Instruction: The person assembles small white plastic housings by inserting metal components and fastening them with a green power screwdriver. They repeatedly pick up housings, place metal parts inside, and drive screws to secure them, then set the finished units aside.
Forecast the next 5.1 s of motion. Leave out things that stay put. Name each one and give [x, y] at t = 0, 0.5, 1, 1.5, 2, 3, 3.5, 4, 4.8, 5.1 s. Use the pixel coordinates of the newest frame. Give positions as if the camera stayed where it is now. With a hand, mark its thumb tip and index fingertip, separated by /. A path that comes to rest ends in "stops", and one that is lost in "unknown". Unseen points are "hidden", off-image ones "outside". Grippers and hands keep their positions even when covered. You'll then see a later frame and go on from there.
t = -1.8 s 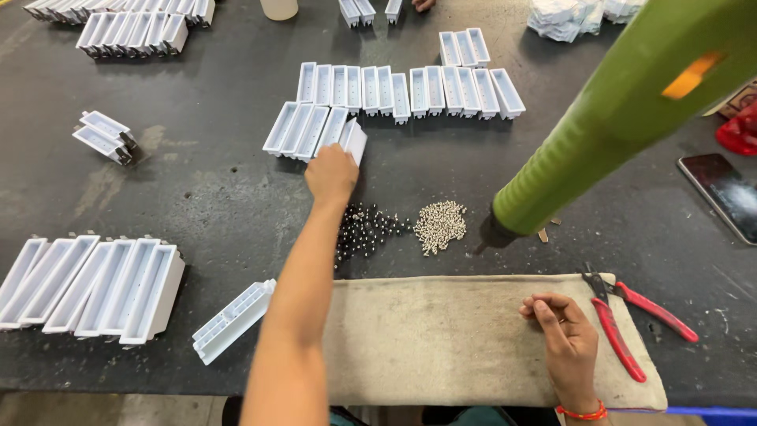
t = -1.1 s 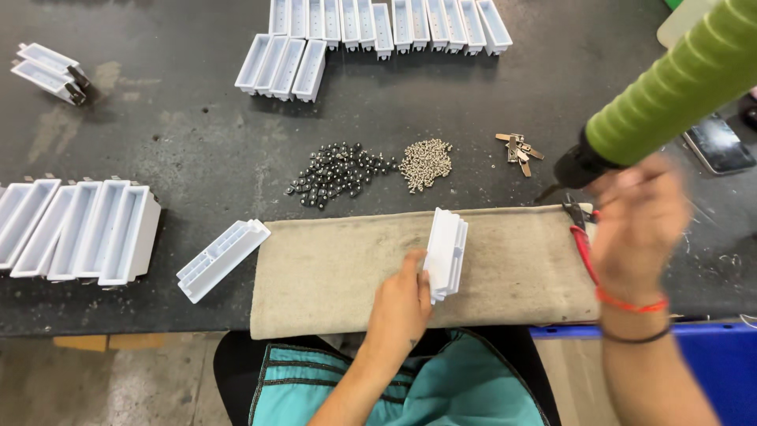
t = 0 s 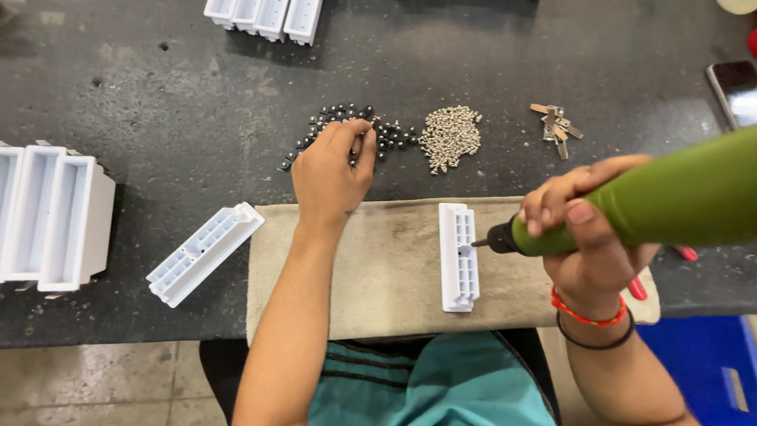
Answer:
green power screwdriver: [639, 204] [641, 205] [621, 208] [624, 188] [662, 205] [644, 212] [637, 211] [634, 210] [618, 193] [616, 195]
small black component: hidden hidden hidden [362, 180] hidden hidden [456, 245] stops
left hand: [370, 132]/[365, 128] [374, 166]/[365, 161] [376, 180]/[369, 169] [366, 184]/[358, 177] [443, 231]/[444, 218] [448, 256]/[447, 246] [449, 255]/[451, 240] [448, 247]/[449, 233] [447, 258]/[450, 247] [448, 259]/[451, 248]
right hand: [583, 205]/[592, 188] [591, 200]/[598, 187] [553, 207]/[567, 191] [557, 200]/[569, 186] [627, 213]/[637, 198] [605, 219]/[618, 204] [595, 217]/[613, 197] [586, 216]/[599, 201] [558, 204]/[578, 189] [561, 206]/[579, 190]

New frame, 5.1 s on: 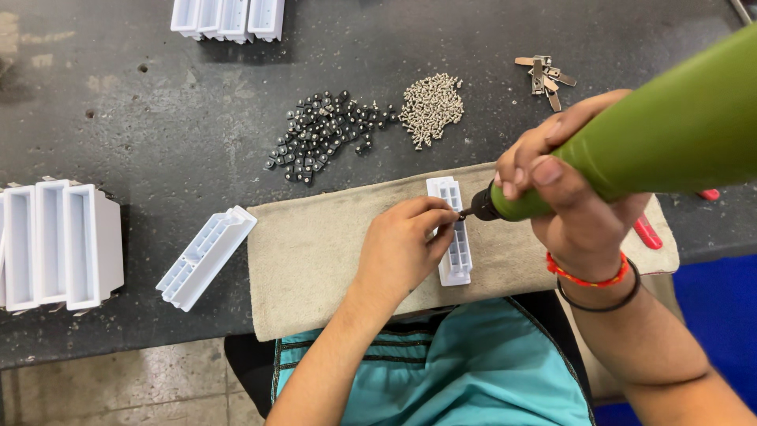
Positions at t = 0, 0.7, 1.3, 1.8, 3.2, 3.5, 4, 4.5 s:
white plastic housing: [451, 231] [451, 231] [461, 236] [468, 237] [438, 232] [433, 221] [435, 202] [445, 205]
green power screwdriver: [625, 140] [621, 155] [637, 134] [626, 148] outside outside stops
small black component: [459, 217] [461, 219] [463, 223] [463, 224] [431, 217] [429, 207] [431, 189] [446, 189]
left hand: [451, 232]/[453, 220] [454, 233]/[455, 222] [486, 285]/[444, 207] [492, 291]/[446, 172] [444, 268]/[427, 183] [428, 248]/[427, 187] [431, 218]/[424, 175] [446, 226]/[429, 186]
right hand: [545, 160]/[564, 140] [532, 166]/[557, 145] [578, 157]/[593, 133] [553, 170]/[571, 148] [629, 157]/[551, 140] [489, 182]/[488, 178] [493, 163]/[490, 164] [502, 168]/[506, 164]

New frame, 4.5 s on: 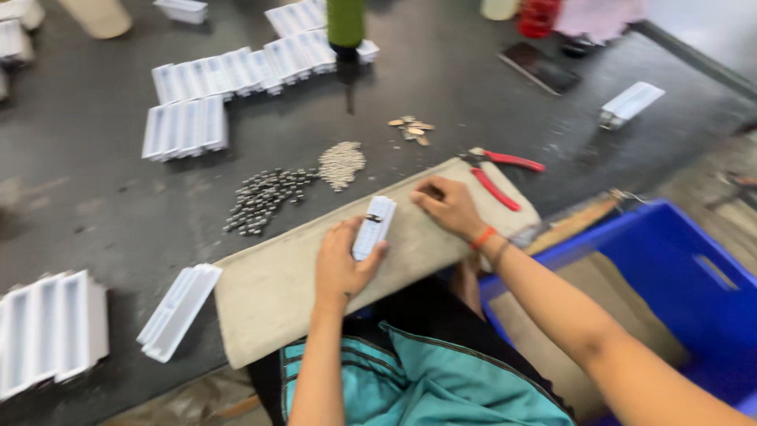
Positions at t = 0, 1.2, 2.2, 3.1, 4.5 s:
white plastic housing: [374, 227] [366, 246] [380, 234] [390, 237] [386, 236]
green power screwdriver: [345, 30] [345, 30] [498, 135] [492, 169] [437, 28]
left hand: [383, 246]/[361, 220] [387, 236]/[352, 236] [402, 226]/[368, 213] [418, 228]/[376, 215] [406, 230]/[374, 215]
right hand: [416, 196]/[419, 193] [468, 175]/[461, 180] [438, 146]/[430, 122] [471, 168]/[453, 134] [419, 250]/[411, 234]

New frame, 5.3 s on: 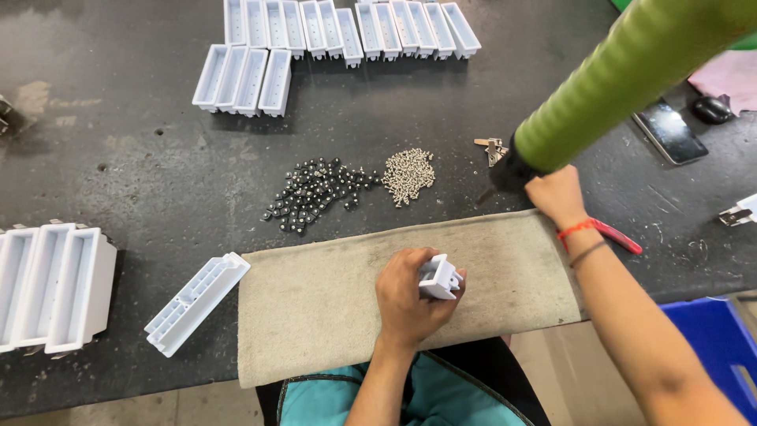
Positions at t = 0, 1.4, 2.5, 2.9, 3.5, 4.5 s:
white plastic housing: [439, 277] [420, 289] [432, 286] [431, 287] [433, 287] [433, 297]
flat metal clip: hidden hidden [470, 290] [447, 291] [448, 295] [443, 304]
left hand: [464, 272]/[434, 254] [448, 284]/[421, 262] [457, 282]/[431, 259] [459, 298]/[431, 260] [449, 306]/[440, 262] [469, 299]/[446, 264]
right hand: [530, 170]/[526, 159] [494, 237]/[488, 226] [482, 316]/[488, 294] [449, 310]/[452, 288] [448, 314]/[451, 292] [482, 275]/[474, 262]

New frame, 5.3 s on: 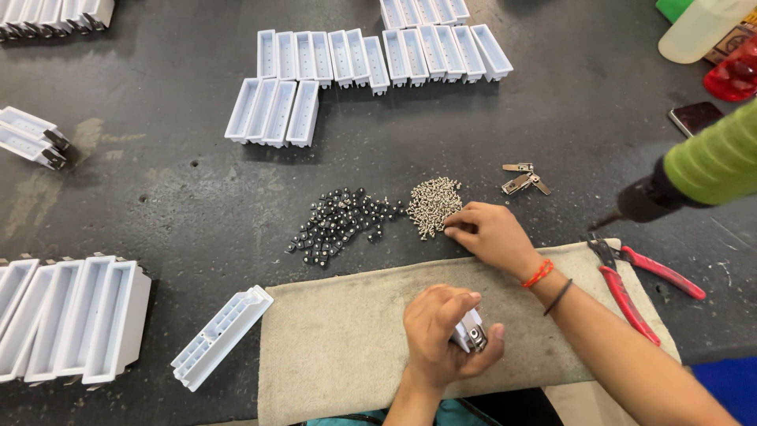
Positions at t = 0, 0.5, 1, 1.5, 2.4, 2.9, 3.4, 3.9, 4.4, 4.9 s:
white plastic housing: [468, 330] [468, 320] [469, 324] [472, 321] [475, 312] [481, 312] [486, 315] [489, 324] [475, 307] [505, 293]
green power screwdriver: [704, 166] [704, 166] [704, 166] [704, 166] [661, 294] [651, 323] [652, 343] [640, 346] [676, 231] [664, 121]
flat metal clip: [477, 338] [478, 328] [479, 333] [481, 328] [483, 320] [490, 319] [502, 322] [507, 327] [480, 316] hidden
left hand: [499, 322]/[474, 295] [499, 314]/[475, 285] [513, 328]/[479, 285] [517, 327]/[481, 282] [506, 302]/[482, 275] [514, 309]/[488, 276] [531, 314]/[500, 281] [537, 315]/[506, 287] [502, 303]/[482, 272] [472, 333]/[454, 284]
right hand: [448, 231]/[447, 221] [462, 229]/[460, 222] [495, 339]/[489, 320] [497, 326]/[497, 313] [698, 280]/[685, 256] [708, 319]/[695, 287] [729, 373]/[740, 318] [749, 385]/[739, 357] outside/[662, 211] [509, 308]/[533, 284]

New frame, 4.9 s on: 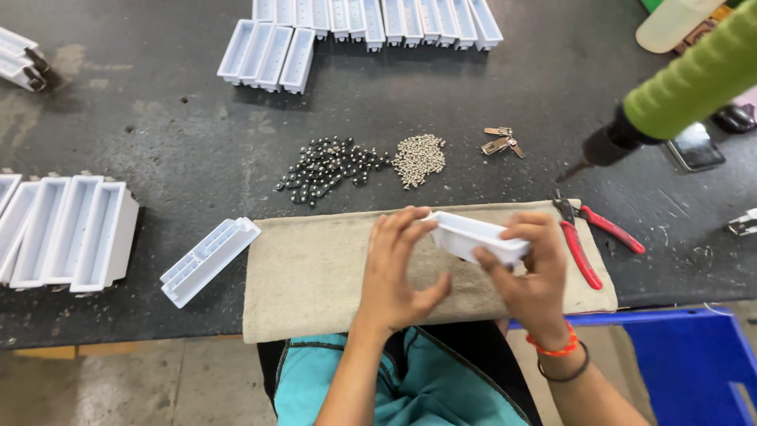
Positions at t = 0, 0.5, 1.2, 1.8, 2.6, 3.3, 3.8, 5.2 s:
white plastic housing: [475, 238] [416, 249] [425, 256] [430, 252] [425, 246] [426, 249] [432, 257] [421, 257]
flat metal clip: hidden hidden hidden [506, 183] [439, 253] [441, 255] [442, 261] [429, 266]
left hand: [443, 273]/[432, 224] [448, 249]/[417, 225] [455, 253]/[424, 230] [459, 250]/[425, 223] [447, 256]/[422, 219] [451, 261]/[422, 220] [459, 274]/[442, 221] [453, 261]/[427, 224]
right hand: [478, 252]/[502, 232] [499, 155]/[488, 136] [536, 189]/[535, 183] [517, 197]/[521, 190] [434, 261]/[442, 244] [436, 270]/[450, 252] [448, 276]/[448, 258] [415, 185]/[418, 183]

